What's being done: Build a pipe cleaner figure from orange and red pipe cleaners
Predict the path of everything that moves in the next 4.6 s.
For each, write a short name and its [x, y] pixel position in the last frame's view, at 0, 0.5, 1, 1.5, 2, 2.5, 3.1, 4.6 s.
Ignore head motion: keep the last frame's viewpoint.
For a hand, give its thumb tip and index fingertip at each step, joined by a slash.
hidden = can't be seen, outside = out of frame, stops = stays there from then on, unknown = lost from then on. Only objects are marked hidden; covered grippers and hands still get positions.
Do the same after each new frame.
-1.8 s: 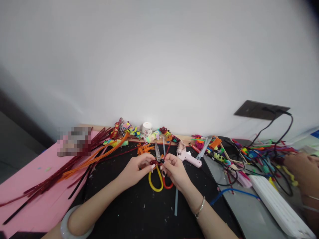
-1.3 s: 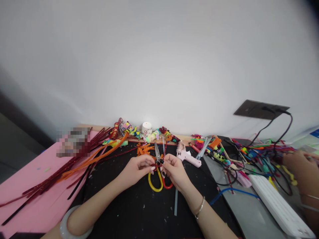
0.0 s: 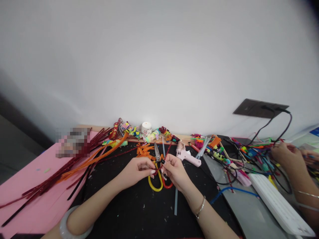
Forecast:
dark red pipe cleaner figure piece: [158, 167] [153, 158] [150, 154] stops
pale pink hot glue gun: [186, 155] [186, 155] [183, 153] [185, 145] [175, 155] [172, 156] stops
left hand: [156, 173]/[155, 171] [155, 164]/[150, 162] [149, 156]/[146, 154] stops
right hand: [162, 161]/[166, 165] [178, 153]/[177, 147] [186, 159]/[188, 149] [185, 151]/[187, 143] [168, 160]/[168, 162] [164, 163]/[168, 167] stops

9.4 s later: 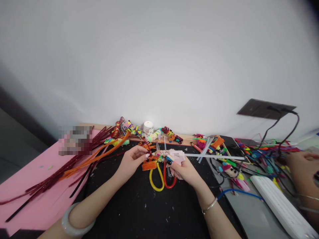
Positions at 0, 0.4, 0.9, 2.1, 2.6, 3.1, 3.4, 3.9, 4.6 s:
dark red pipe cleaner figure piece: [149, 153] [150, 155] [151, 155] [150, 154] [149, 152] [148, 151] [148, 152] [150, 154] [160, 165]
pale pink hot glue gun: [176, 157] [175, 156] [176, 156] [176, 156] [176, 157] [182, 152] [187, 147] [183, 152] [187, 155]
left hand: [150, 155]/[147, 153] [149, 156]/[149, 155] [148, 156]/[148, 155] [149, 155]/[147, 154] [150, 153]/[145, 152] [149, 152]/[144, 151] [149, 152]/[145, 152] [150, 156]/[147, 154] [158, 171]/[158, 178]
right hand: [168, 164]/[171, 168] [167, 163]/[173, 171] [168, 163]/[172, 169] [169, 164]/[173, 171] [168, 164]/[173, 171] [174, 157]/[177, 164] [183, 150]/[183, 147] [188, 159]/[187, 152] [162, 165]/[161, 166]

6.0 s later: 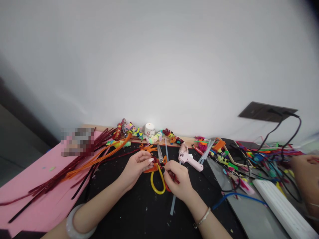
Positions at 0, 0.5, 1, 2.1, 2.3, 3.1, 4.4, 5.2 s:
dark red pipe cleaner figure piece: [157, 161] [156, 160] [156, 160] [158, 162] [158, 162] [159, 164] [160, 165] [170, 156]
left hand: [155, 160]/[150, 157] [153, 157]/[149, 155] [154, 159]/[149, 156] [159, 164]/[155, 161] [158, 164]/[155, 164] [159, 167]/[155, 168] [158, 167]/[156, 170] [149, 156]/[151, 155]
right hand: [166, 170]/[165, 176] [162, 171]/[156, 169] [163, 168]/[155, 167] [162, 167]/[158, 171] [162, 167]/[159, 171] [161, 169]/[159, 174] [160, 167]/[160, 168] [172, 158]/[173, 158]

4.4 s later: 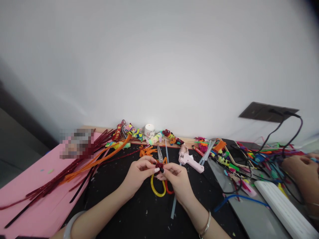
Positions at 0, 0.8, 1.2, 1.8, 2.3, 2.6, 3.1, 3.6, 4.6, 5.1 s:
dark red pipe cleaner figure piece: [160, 167] [170, 158] [170, 158] [170, 158] [169, 158] [169, 159] [169, 160] [168, 160] [165, 162] [161, 164]
folded orange pipe cleaner piece: [152, 171] [152, 171] [152, 171] [152, 164] [150, 158] [147, 155] [148, 157] [147, 155] [155, 170] [155, 168]
left hand: [159, 169]/[156, 172] [149, 158]/[151, 157] [148, 156]/[150, 155] [153, 167]/[156, 160] [150, 157]/[151, 149] [142, 151]/[146, 151] [145, 155]/[147, 153] [144, 153]/[151, 152] [159, 165]/[154, 162] [159, 167]/[159, 157]
right hand: [160, 169]/[161, 170] [172, 160]/[173, 160] [172, 159]/[173, 160] [171, 160]/[173, 160] [171, 160]/[173, 160] [171, 161]/[173, 161] [170, 162]/[172, 161] [170, 162]/[172, 162] [169, 165]/[165, 167] [166, 169]/[160, 166]

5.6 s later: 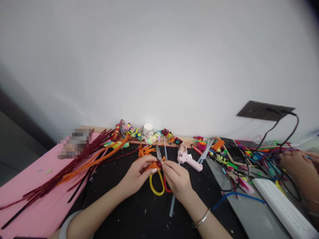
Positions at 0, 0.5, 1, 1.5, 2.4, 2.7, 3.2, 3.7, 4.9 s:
dark red pipe cleaner figure piece: [159, 165] [159, 165] [159, 166] [165, 160] [161, 167] [158, 173] [156, 176] [141, 151] hidden
folded orange pipe cleaner piece: [152, 167] [151, 167] [151, 167] [149, 162] [147, 157] [149, 158] [148, 160] [132, 147] [137, 152]
left hand: [156, 169]/[157, 162] [156, 169]/[157, 165] [155, 169]/[157, 166] [152, 164]/[153, 152] [153, 168]/[158, 157] [155, 174]/[160, 168] [154, 176]/[157, 174] [141, 152]/[140, 149] [142, 150]/[139, 135]
right hand: [164, 170]/[157, 166] [164, 170]/[157, 166] [164, 170]/[158, 167] [167, 163]/[166, 166] [161, 171]/[164, 171] [160, 177]/[162, 176] [157, 178]/[161, 178] [162, 176]/[161, 164] [171, 178]/[167, 162]

